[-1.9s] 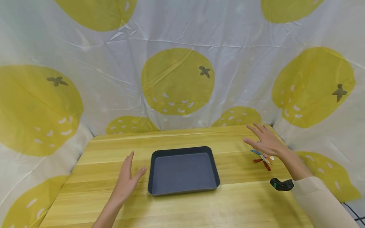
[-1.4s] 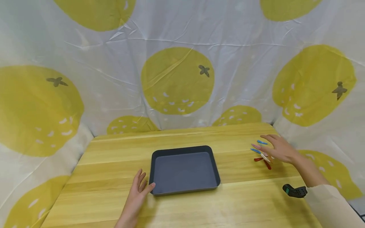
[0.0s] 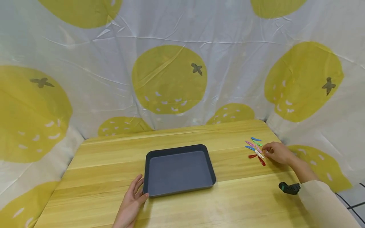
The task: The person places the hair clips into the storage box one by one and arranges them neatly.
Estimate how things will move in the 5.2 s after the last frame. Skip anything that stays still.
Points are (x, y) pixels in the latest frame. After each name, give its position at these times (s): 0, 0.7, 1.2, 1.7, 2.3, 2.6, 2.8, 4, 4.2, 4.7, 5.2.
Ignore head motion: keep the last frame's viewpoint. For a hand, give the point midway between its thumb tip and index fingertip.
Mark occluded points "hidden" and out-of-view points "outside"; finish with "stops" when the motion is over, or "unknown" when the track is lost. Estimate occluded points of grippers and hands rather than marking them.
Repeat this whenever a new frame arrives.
orange hair clip: hidden (266, 157) (259, 147) (243, 144) (214, 140) (199, 142) (191, 147) (160, 163) (158, 164) stops
right hand: (260, 153) (262, 154) (254, 145) (238, 143) (209, 139) (194, 140) (185, 143) (154, 159) (152, 160) stops

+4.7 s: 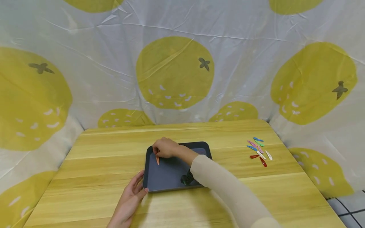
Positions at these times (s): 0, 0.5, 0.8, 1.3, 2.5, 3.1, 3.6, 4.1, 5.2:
right hand: (152, 156) (152, 158) (152, 157) (156, 153) (192, 138) (213, 137) (233, 138) (252, 142) (265, 157)

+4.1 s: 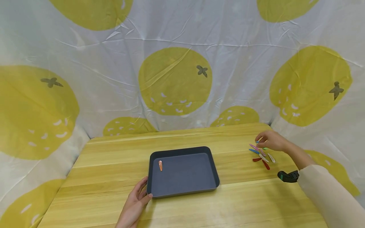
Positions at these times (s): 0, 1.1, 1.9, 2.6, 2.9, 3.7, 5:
white hair clip: (271, 158) (269, 155) (267, 150) (253, 141) (246, 140) (226, 139) (181, 154)
right hand: (253, 144) (267, 158) (266, 151) (251, 141) (244, 140) (222, 140) (175, 152)

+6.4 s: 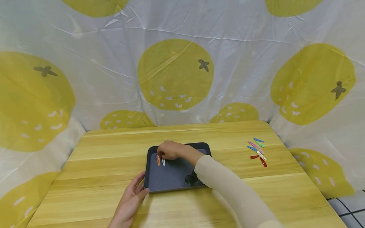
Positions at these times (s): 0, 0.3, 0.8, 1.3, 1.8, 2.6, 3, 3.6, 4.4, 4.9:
right hand: (157, 159) (157, 160) (159, 159) (160, 157) (170, 151) (190, 142) (201, 142) (215, 141) (237, 141) (251, 151)

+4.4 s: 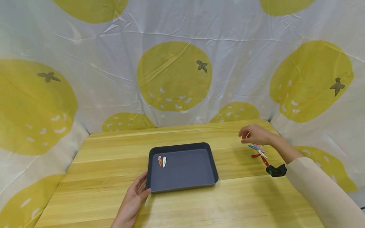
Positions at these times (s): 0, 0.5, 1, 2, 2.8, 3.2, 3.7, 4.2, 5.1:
red hair clip: (265, 161) (265, 161) (264, 159) (265, 156) (248, 144) (239, 143) (223, 142) (204, 144) (173, 159)
right hand: (237, 140) (252, 150) (260, 163) (265, 157) (246, 145) (236, 143) (220, 140) (200, 143) (169, 156)

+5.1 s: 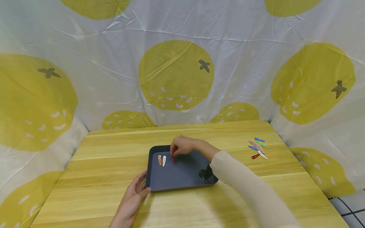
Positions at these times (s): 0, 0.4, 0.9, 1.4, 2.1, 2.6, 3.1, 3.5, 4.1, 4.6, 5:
right hand: (169, 156) (165, 159) (163, 161) (163, 160) (164, 160) (168, 155) (178, 148) (190, 143) (209, 140) (224, 138) (239, 139)

